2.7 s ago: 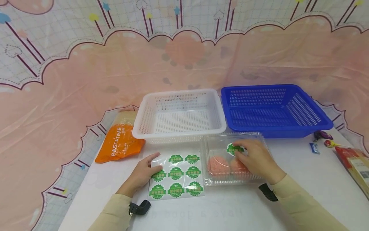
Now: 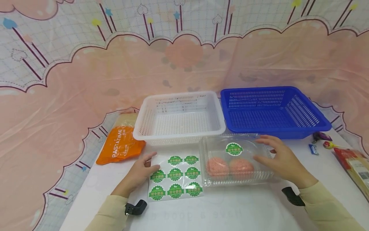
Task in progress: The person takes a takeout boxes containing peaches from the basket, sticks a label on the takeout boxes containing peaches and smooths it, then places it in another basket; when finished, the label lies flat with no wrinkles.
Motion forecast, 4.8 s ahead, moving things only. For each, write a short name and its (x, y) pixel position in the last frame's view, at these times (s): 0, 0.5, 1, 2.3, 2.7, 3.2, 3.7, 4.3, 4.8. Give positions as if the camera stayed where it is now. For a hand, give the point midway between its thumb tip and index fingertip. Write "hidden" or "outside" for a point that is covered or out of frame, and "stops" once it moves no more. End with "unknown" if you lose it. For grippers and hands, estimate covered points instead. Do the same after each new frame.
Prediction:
clear plastic takeout box of peaches: (236, 160) (236, 160) (236, 160) (236, 160) (237, 160) (239, 161) (247, 163) (247, 163) (246, 156)
round green and white label sticker: (234, 150) (234, 150) (234, 150) (234, 150) (234, 150) (237, 151) (245, 152) (244, 151) (244, 144)
left hand: (154, 159) (150, 149) (148, 138) (143, 130) (143, 130) (143, 130) (144, 134) (160, 140) (183, 147)
right hand: (251, 149) (256, 148) (257, 148) (257, 148) (257, 147) (262, 150) (271, 151) (273, 150) (274, 144)

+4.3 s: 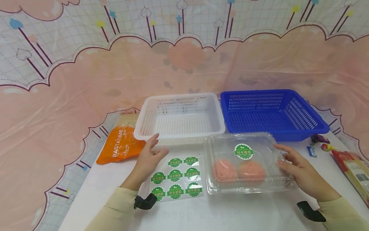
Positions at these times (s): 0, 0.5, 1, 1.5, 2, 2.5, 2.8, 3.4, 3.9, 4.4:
clear plastic takeout box of peaches: (247, 163) (246, 156) (249, 146) (257, 131) (259, 124) (262, 119) (264, 117) (268, 114) (270, 114) (271, 110)
round green and white label sticker: (244, 151) (243, 145) (246, 134) (254, 120) (256, 114) (260, 108) (262, 106) (268, 102) (269, 102) (270, 99)
left hand: (160, 140) (184, 147) (203, 146) (213, 134) (219, 129) (222, 122) (225, 119) (230, 113) (230, 117) (227, 121)
right hand: (272, 151) (273, 145) (278, 136) (283, 123) (288, 117) (291, 115) (294, 113) (300, 111) (300, 109) (299, 107)

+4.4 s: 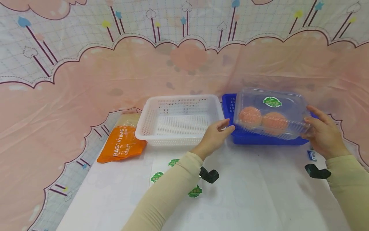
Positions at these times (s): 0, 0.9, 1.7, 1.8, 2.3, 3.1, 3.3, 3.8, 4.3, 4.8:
round green and white label sticker: (272, 102) (279, 99) (278, 97) (278, 97) (277, 97) (275, 101) (273, 102) (269, 106) (267, 108) (265, 107)
left hand: (228, 123) (232, 133) (234, 133) (234, 133) (235, 131) (232, 128) stops
right hand: (301, 110) (307, 111) (304, 109) (304, 109) (305, 107) (300, 106) (299, 106) (293, 107) stops

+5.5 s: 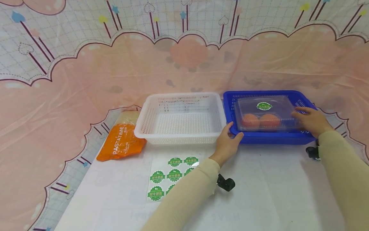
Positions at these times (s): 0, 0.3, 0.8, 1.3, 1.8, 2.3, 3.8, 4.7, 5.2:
left hand: (233, 127) (233, 127) (233, 127) (233, 127) (233, 127) (233, 127) (173, 158) (155, 154) (153, 154)
right hand: (291, 109) (289, 110) (288, 110) (285, 111) (283, 111) (283, 110) (246, 131) (204, 163) (200, 165)

